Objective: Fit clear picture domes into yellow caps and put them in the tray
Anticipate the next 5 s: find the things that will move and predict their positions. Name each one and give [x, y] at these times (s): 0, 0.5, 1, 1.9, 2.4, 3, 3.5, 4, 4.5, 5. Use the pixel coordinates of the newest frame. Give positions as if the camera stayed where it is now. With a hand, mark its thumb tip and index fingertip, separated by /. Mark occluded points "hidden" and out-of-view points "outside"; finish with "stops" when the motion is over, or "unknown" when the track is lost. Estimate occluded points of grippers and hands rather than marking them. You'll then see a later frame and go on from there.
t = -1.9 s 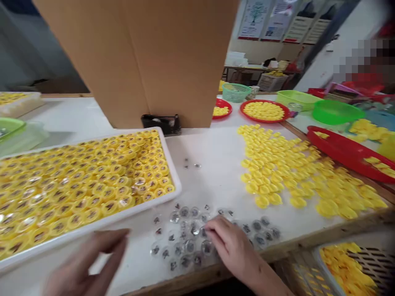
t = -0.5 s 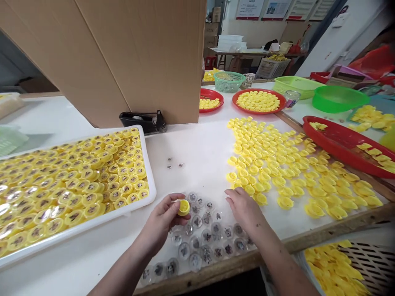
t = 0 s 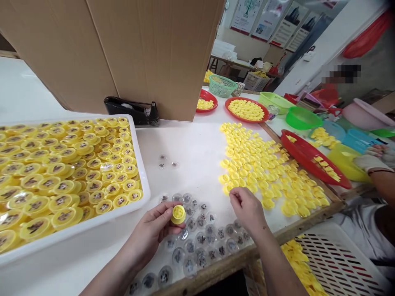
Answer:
clear picture dome: hidden hidden hidden [198, 205] [180, 210] [178, 213] [175, 214] [180, 218] hidden hidden
left hand: [175, 208]/[181, 206] [173, 204]/[175, 202] [172, 202]/[176, 201] [174, 204]/[179, 203] [177, 206]/[179, 202] [174, 211]/[179, 200] [180, 217]/[180, 205] [180, 222]/[183, 214] [183, 232]/[188, 206] [116, 129]/[111, 124]
right hand: [233, 194]/[231, 196] [229, 183]/[226, 183] [200, 204]/[195, 205] [197, 203]/[195, 203] [182, 208]/[178, 207] [182, 219]/[174, 209] [184, 217]/[175, 212] [184, 218]/[182, 215] [180, 208]/[180, 207] [198, 192]/[198, 184]

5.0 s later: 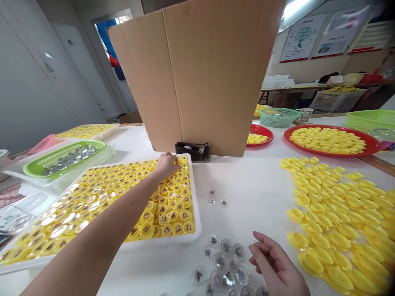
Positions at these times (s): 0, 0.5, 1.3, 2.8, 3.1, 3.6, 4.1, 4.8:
yellow plastic cap: [297, 240] [297, 240] [289, 242] [232, 265] [233, 268] [237, 273] stops
clear picture dome: hidden hidden hidden [248, 273] [237, 272] [240, 273] stops
left hand: [180, 166]/[178, 161] [176, 165]/[173, 161] [241, 280]/[242, 273] [231, 257]/[233, 253] [232, 260]/[234, 256] [235, 266]/[236, 261] [235, 267]/[236, 258] [238, 273]/[239, 261]
right hand: [254, 248]/[254, 236] [251, 249]/[250, 237] [292, 242]/[291, 240] [248, 262]/[248, 261] [237, 266]/[233, 260] [245, 283]/[234, 264] [244, 282]/[235, 266] [242, 285]/[239, 265]

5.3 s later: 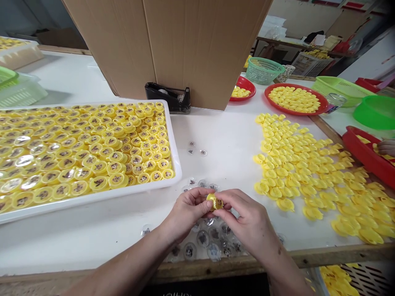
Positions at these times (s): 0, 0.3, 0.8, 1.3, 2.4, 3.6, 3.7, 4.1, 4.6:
yellow plastic cap: [213, 201] [212, 201] [209, 201] [211, 199] [156, 108] hidden hidden hidden hidden
yellow plastic cap: [261, 187] [261, 187] [261, 187] [261, 187] [261, 187] [261, 187] [261, 187] [263, 187] [250, 181]
left hand: [217, 202]/[216, 194] [217, 203]/[217, 193] [219, 205]/[215, 197] [216, 206]/[214, 199] [159, 113]/[157, 108] [243, 172]/[247, 168] [256, 185]/[259, 177] [264, 194]/[265, 185] [250, 186]/[256, 179]
right hand: [219, 206]/[212, 199] [221, 207]/[211, 198] [218, 207]/[210, 201] [213, 205]/[214, 203] [231, 182]/[228, 177] [225, 203]/[223, 204] [223, 206]/[224, 206] [220, 207]/[215, 198] [231, 210]/[232, 204]

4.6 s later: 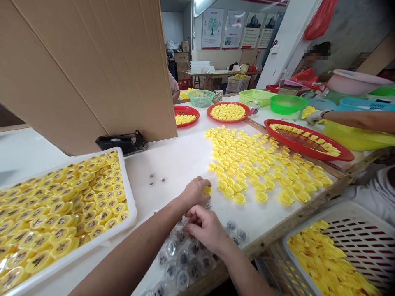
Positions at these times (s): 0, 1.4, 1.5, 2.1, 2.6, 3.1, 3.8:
yellow plastic cap: [207, 190] [172, 224] [173, 225] [170, 223] [181, 219] [176, 214] [79, 190]
clear picture dome: hidden [173, 224] [175, 225] [172, 225] [179, 221] [174, 216] hidden
left hand: [207, 195]/[211, 186] [172, 234]/[173, 224] [172, 235]/[174, 224] [174, 230]/[172, 217] [178, 231]/[178, 220] [175, 224]/[176, 207] [82, 193]/[83, 188]
right hand: [187, 226]/[186, 219] [175, 229]/[167, 220] [177, 230]/[170, 223] [177, 226]/[167, 223] [181, 222]/[183, 219] [177, 214]/[180, 215] [182, 205]/[185, 199]

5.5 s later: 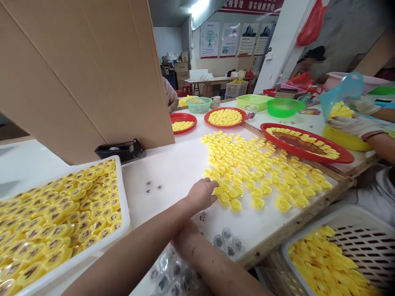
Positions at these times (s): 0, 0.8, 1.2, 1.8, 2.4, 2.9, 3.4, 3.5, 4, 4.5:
yellow plastic cap: hidden [191, 197] [174, 212] [159, 228] [163, 230] [162, 229] [164, 230] [164, 229] [164, 230] [158, 230]
clear picture dome: hidden hidden [184, 213] [167, 223] [166, 229] [167, 228] [169, 228] [168, 227] [166, 230] [160, 231]
left hand: [216, 197]/[219, 186] [189, 200]/[195, 192] [173, 218]/[178, 207] [162, 236]/[163, 228] [165, 239]/[167, 227] [161, 227]/[168, 224] [161, 226]/[169, 220] [162, 227]/[168, 220] [164, 229]/[170, 220] [165, 232]/[167, 222]
right hand: [160, 236]/[159, 226] [167, 233]/[162, 231] [185, 212]/[184, 206] [168, 223]/[167, 219] [168, 227]/[163, 228] [171, 233]/[163, 225] [173, 232]/[166, 223] [170, 234]/[164, 224] [170, 233]/[161, 226] [169, 229]/[157, 228]

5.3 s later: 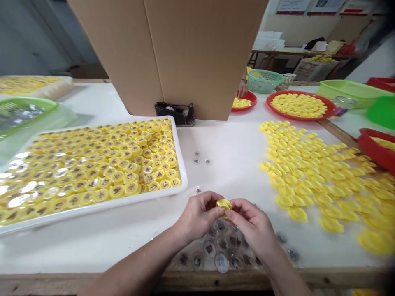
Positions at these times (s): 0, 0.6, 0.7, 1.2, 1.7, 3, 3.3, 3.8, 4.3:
yellow plastic cap: [224, 205] [175, 145] [160, 132] [153, 128] hidden hidden hidden hidden hidden
clear picture dome: [224, 206] [175, 146] hidden hidden hidden hidden hidden hidden hidden
yellow plastic cap: [297, 214] [297, 214] [297, 214] [297, 214] [295, 211] [215, 197] [222, 208] [222, 209] [225, 213]
clear picture dome: hidden hidden hidden hidden hidden [235, 205] [230, 205] [224, 207] [226, 212]
left hand: [228, 210]/[224, 204] [178, 150]/[180, 142] [165, 136]/[164, 130] [156, 132]/[155, 127] [161, 128]/[159, 122] [214, 196]/[217, 190] [221, 201]/[225, 202] [223, 201]/[224, 202] [225, 205]/[227, 208]
right hand: [226, 209]/[225, 208] [237, 193]/[232, 185] [236, 193]/[234, 185] [236, 191]/[234, 185] [297, 213]/[297, 210] [236, 204]/[233, 200] [232, 209]/[224, 198] [225, 214]/[219, 203] [228, 219]/[224, 208]

